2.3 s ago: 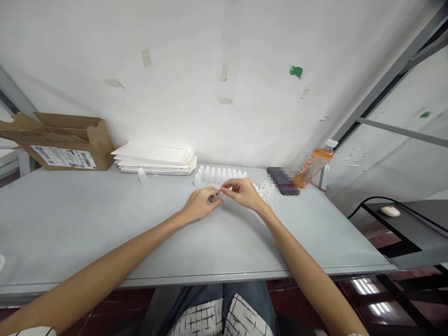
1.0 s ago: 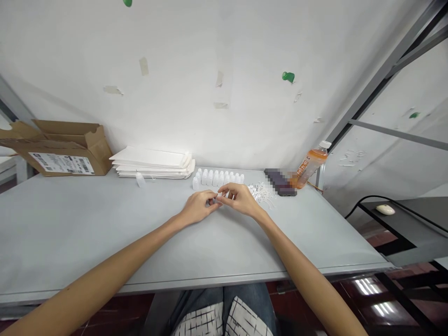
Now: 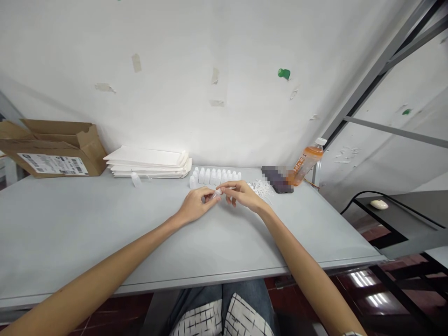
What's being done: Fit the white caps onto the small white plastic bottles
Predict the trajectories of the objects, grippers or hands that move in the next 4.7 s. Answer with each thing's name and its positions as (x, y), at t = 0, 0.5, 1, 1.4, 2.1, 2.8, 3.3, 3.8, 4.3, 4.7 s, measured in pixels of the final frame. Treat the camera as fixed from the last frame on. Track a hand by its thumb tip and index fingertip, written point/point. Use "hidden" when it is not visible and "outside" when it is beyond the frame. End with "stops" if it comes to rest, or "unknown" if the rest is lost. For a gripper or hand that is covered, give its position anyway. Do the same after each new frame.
small white plastic bottle: (212, 195) (212, 195) (213, 198) (214, 197) (213, 199) (212, 196) (212, 189) (206, 188) (207, 190) (209, 192)
left hand: (219, 198)/(217, 201) (220, 199)/(216, 197) (220, 199)/(216, 206) (217, 192)/(211, 206) (220, 199)/(220, 202) (218, 196)/(217, 201) (215, 185)/(218, 187) (211, 183)/(212, 184) (209, 185)/(212, 187) (214, 191)/(217, 187)
right hand: (221, 191)/(216, 192) (220, 193)/(219, 193) (220, 195)/(220, 196) (220, 195)/(218, 196) (222, 195)/(217, 195) (220, 193)/(218, 191) (221, 186)/(218, 186) (216, 194)/(212, 202) (216, 197)/(212, 206) (240, 181)/(240, 184)

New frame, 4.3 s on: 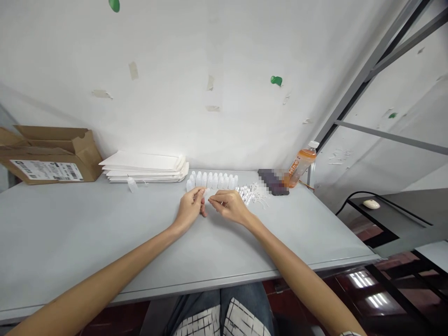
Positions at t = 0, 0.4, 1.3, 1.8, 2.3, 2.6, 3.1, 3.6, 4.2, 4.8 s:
small white plastic bottle: (204, 194) (205, 196) (207, 196) (206, 197) (210, 197) stops
thin white cap tether: (209, 193) (219, 192) (221, 192) (222, 193) hidden hidden hidden hidden hidden hidden
white needle-tip cap: hidden hidden (235, 194) (237, 183) (221, 190) (221, 189) (220, 192) stops
left hand: (206, 189)/(209, 191) (210, 195)/(214, 191) (211, 197)/(214, 192) (211, 198)/(214, 193) (214, 200)/(218, 191) (214, 201)/(219, 192) (214, 199)/(218, 191) (215, 202)/(218, 195) stops
right hand: (213, 201)/(209, 209) (237, 184)/(236, 187) (238, 195)/(237, 196) (237, 181)/(237, 184) (223, 186)/(224, 190) (224, 186)/(226, 189) (222, 188)/(225, 192) (219, 193)/(221, 194) (223, 196)/(222, 194) (220, 189)/(228, 204)

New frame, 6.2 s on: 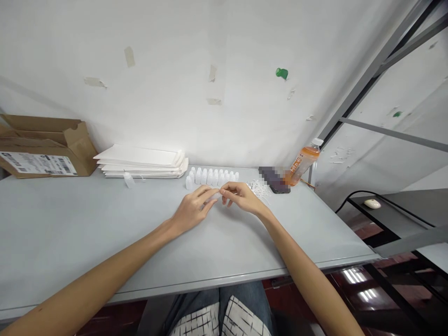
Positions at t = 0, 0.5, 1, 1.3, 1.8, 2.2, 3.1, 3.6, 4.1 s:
small white plastic bottle: (213, 196) (212, 195) (213, 195) (211, 196) (212, 195) (212, 192) (206, 187) stops
white needle-tip cap: (221, 191) (220, 192) (221, 192) (220, 193) (220, 192) (220, 189) (215, 183) stops
left hand: (215, 200)/(222, 191) (216, 199)/(218, 191) (217, 199)/(218, 192) (218, 198)/(219, 195) (218, 199)/(219, 197) (217, 196)/(216, 191) (210, 190)/(210, 185) stops
right hand: (220, 190)/(220, 197) (221, 193)/(219, 194) (220, 186)/(227, 201) (220, 190)/(226, 201) (220, 187)/(226, 200) (222, 186)/(225, 193) (230, 184)/(227, 181) stops

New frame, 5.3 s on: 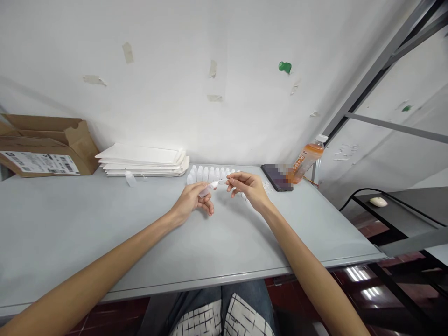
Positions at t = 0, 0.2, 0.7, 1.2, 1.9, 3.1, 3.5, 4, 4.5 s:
thin white cap tether: (222, 181) (221, 182) (219, 185) (220, 189) (220, 189) (220, 192) stops
left hand: (210, 184)/(214, 191) (210, 185)/(215, 191) (214, 185)/(212, 189) (216, 191)/(217, 186) (216, 190)/(218, 187) (214, 192)/(218, 188) stops
right hand: (230, 180)/(228, 179) (228, 182)/(226, 182) (227, 186)/(224, 183) (225, 190)/(223, 187) (223, 190)/(223, 189) stops

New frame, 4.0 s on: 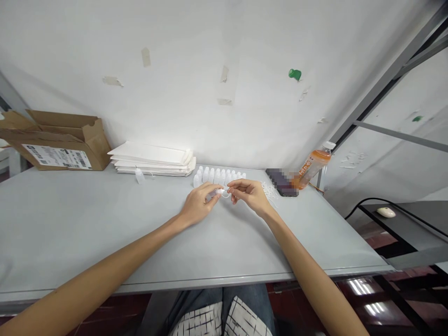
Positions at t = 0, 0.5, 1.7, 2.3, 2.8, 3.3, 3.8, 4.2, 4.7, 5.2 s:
small white plastic bottle: (213, 194) (214, 196) (153, 179) (152, 179) (152, 177) (149, 176) stops
white needle-tip cap: (220, 191) (220, 193) (156, 175) (153, 175) (152, 173) (149, 171) stops
left hand: (220, 194)/(224, 190) (220, 196)/(225, 193) (159, 178)/(157, 176) (158, 183)/(153, 178) (157, 183)/(147, 190) (155, 181)/(143, 191) (154, 180)/(143, 190) (181, 184)/(176, 183) (200, 180)/(189, 180) (194, 184)/(191, 183)
right hand: (231, 190)/(228, 187) (228, 192)/(226, 190) (236, 186)/(233, 190) (231, 189)/(232, 195) (230, 191)/(232, 198) (230, 192)/(232, 199) (228, 193)/(230, 200) (245, 181)/(244, 186) (260, 177)/(260, 181) (273, 176)/(272, 179)

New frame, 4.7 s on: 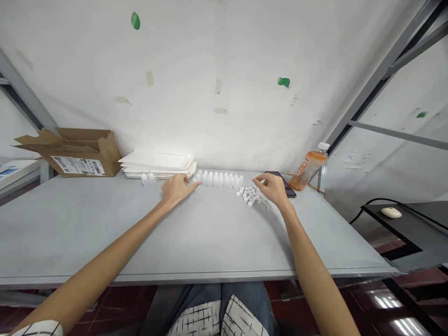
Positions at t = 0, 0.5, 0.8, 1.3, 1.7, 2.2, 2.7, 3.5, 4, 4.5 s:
small white plastic bottle: (194, 181) (192, 183) (195, 186) (203, 198) (204, 200) (205, 201) (206, 200) stops
thin white cap tether: hidden hidden hidden hidden hidden (259, 198) (257, 195) (223, 199) stops
left hand: (199, 183)/(189, 184) (193, 186)/(191, 186) (197, 190)/(196, 186) (206, 200)/(208, 196) (206, 201)/(209, 198) (207, 202)/(209, 198) (206, 202)/(209, 199) (209, 200)/(213, 196) (210, 198)/(213, 201) (213, 202)/(214, 200)
right hand: (256, 179)/(256, 183) (269, 177)/(268, 181) (262, 184)/(261, 185) (266, 187)/(264, 187) (263, 188)/(262, 189) (260, 196)/(260, 198) (259, 194)/(259, 196) (229, 198)/(231, 200) stops

